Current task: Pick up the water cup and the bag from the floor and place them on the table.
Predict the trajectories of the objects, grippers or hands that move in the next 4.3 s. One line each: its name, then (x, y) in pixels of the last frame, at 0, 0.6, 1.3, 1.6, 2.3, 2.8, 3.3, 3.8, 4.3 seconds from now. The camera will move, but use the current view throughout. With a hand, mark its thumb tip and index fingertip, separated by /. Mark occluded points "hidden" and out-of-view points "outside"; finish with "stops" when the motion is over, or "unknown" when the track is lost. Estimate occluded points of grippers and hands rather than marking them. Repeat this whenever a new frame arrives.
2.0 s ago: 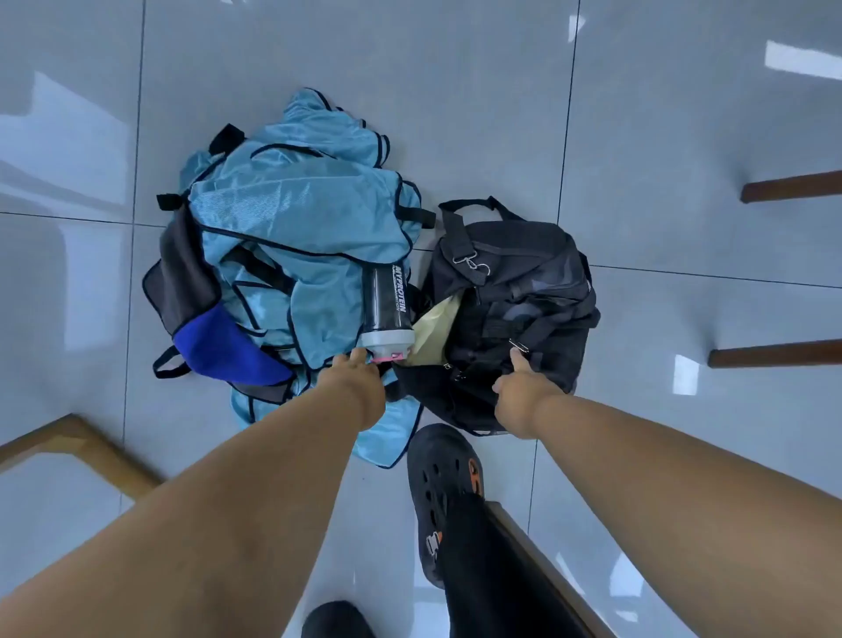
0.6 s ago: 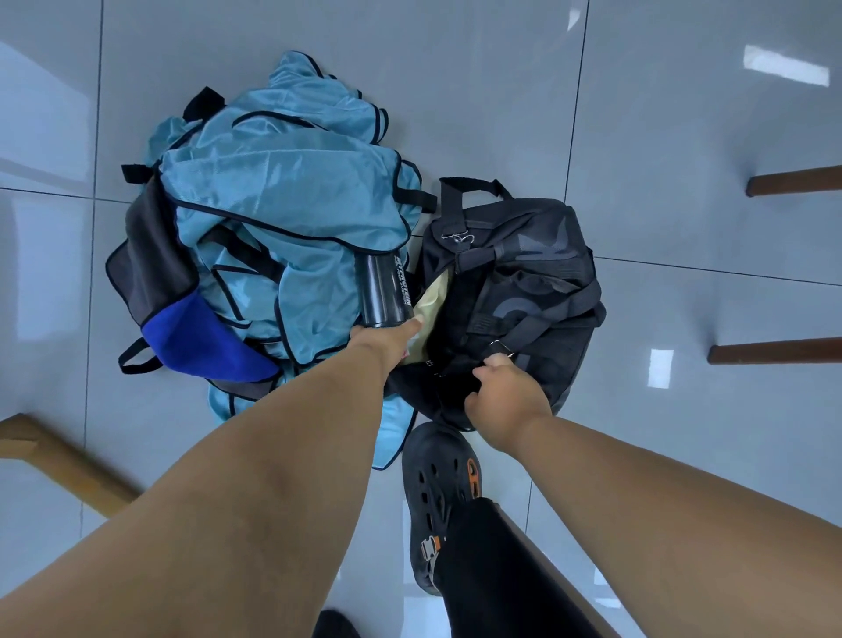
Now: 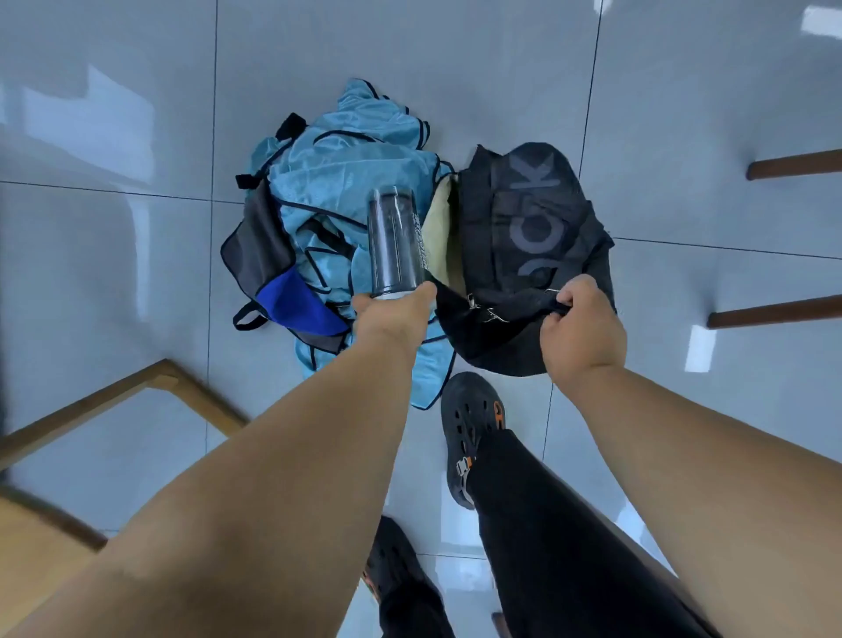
black duffel bag: (524, 257) (612, 546) hidden hidden hidden hidden outside outside outside
left hand: (427, 284)/(380, 301) outside unknown

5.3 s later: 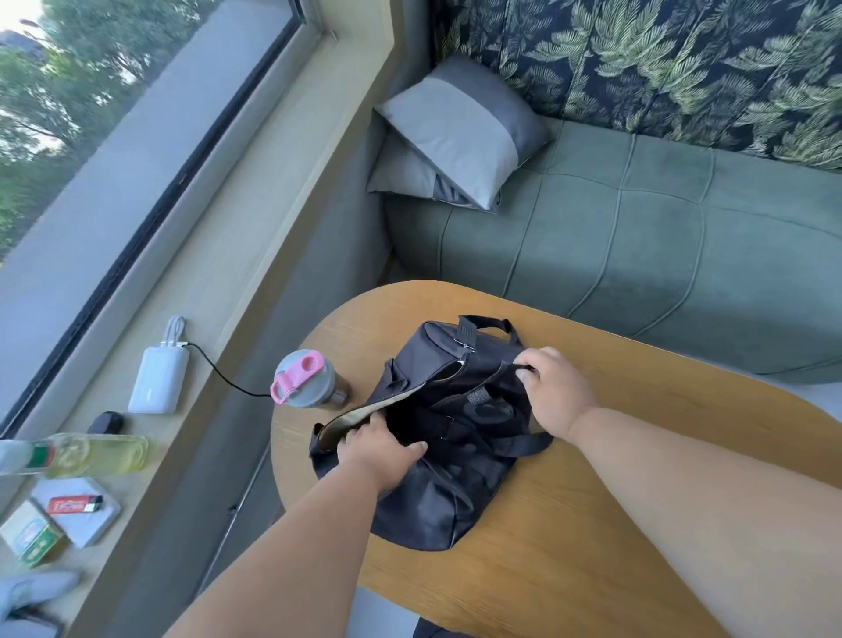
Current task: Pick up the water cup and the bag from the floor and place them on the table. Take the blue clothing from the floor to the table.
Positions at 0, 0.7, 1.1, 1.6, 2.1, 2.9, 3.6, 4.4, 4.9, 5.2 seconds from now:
black duffel bag: (432, 431) (431, 421) (424, 387) (427, 389) (439, 406) (453, 410) (638, 484) hidden hidden hidden
left hand: (426, 443)/(380, 421) (404, 447)/(386, 400) (401, 511)/(435, 462) (431, 457)/(424, 433) (381, 445)/(351, 395) (470, 424)/(474, 390) outside outside outside outside
right hand: (524, 367)/(513, 372) (535, 359)/(523, 357) (469, 371)/(497, 340) (467, 414)/(468, 410) (517, 416)/(515, 433) (568, 411)/(588, 444) outside outside outside outside

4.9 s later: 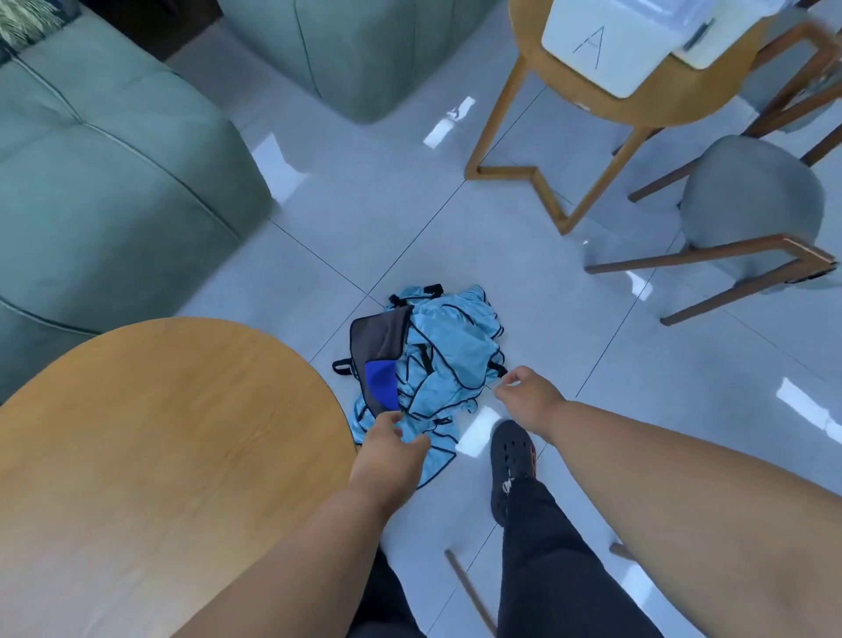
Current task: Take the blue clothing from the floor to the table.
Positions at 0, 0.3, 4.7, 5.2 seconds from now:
left hand: (419, 426)/(395, 404) (421, 398)/(397, 396) unknown
right hand: (501, 389)/(503, 388) (496, 363)/(500, 352) unknown

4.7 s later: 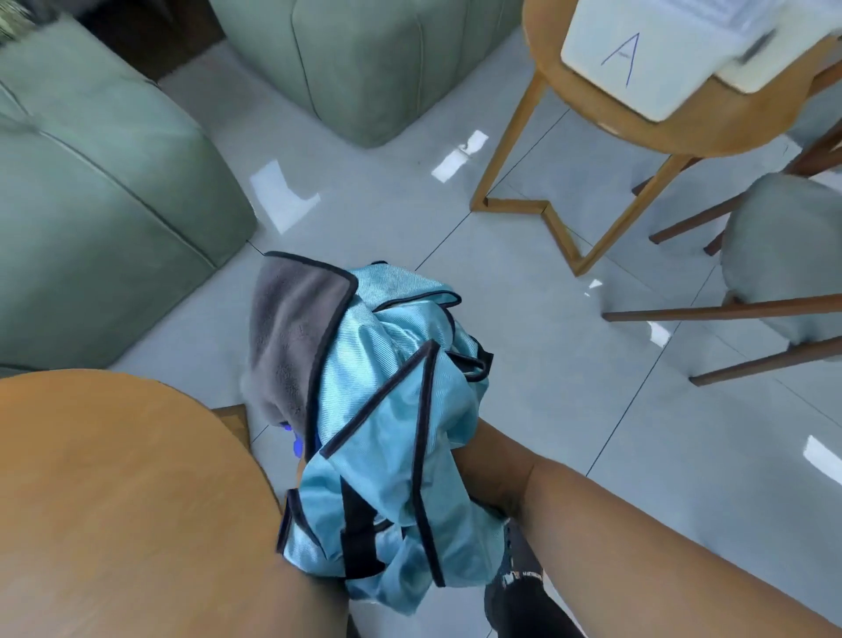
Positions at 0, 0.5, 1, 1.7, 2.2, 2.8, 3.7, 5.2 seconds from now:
bundle of blue clothes with gray-blue towel: hidden hidden (67, 542) (49, 572) outside stops
light blue vest with black trim: hidden hidden (378, 443) (378, 443) (378, 443) (423, 421) (355, 372) outside

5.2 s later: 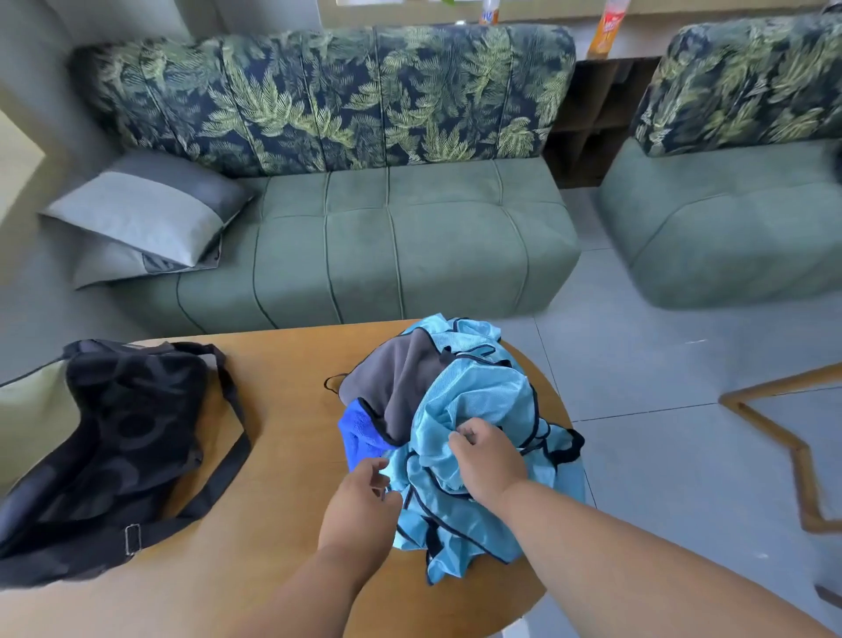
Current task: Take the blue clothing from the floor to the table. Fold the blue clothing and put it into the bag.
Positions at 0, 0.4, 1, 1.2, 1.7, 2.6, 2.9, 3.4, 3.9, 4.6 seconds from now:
left hand: (388, 490)/(387, 460) (398, 570)/(398, 537) (288, 564)/(295, 529) (250, 551)/(263, 515) (255, 522)/(263, 497) (292, 475)/(291, 474) (291, 479)/(288, 477) (291, 478)/(287, 478) stops
right hand: (456, 436)/(457, 446) (485, 506)/(475, 487) (401, 527)/(399, 506) (351, 525)/(352, 505) (342, 493)/(335, 489) (342, 499)/(342, 498) (336, 502)/(339, 500) (337, 498)/(338, 496) (336, 497)/(339, 495) (345, 496)/(340, 471)

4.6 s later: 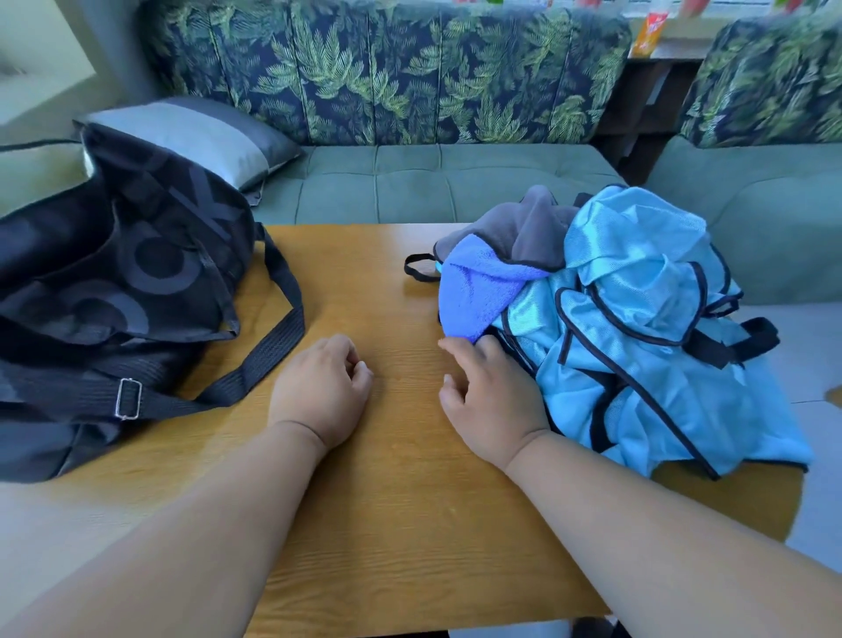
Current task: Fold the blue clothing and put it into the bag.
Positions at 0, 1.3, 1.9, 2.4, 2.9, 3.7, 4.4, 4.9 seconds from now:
light blue vest with black trim: (664, 395) (667, 395) (508, 383) (467, 403) (457, 400) (446, 427) (454, 428) (366, 444)
left hand: (366, 356)/(359, 363) (566, 335)/(575, 370) (272, 315)/(298, 315) (255, 412)/(238, 390) (252, 489)/(241, 440) (391, 436)/(370, 391) (432, 335)/(433, 360) (169, 272)/(206, 282)
right hand: (449, 378)/(442, 345) (610, 386)/(616, 403) (531, 441)/(554, 374) (416, 500)/(399, 501) (428, 493)/(416, 482) (596, 412)/(610, 409) (601, 397)/(604, 409) (502, 293)/(473, 287)

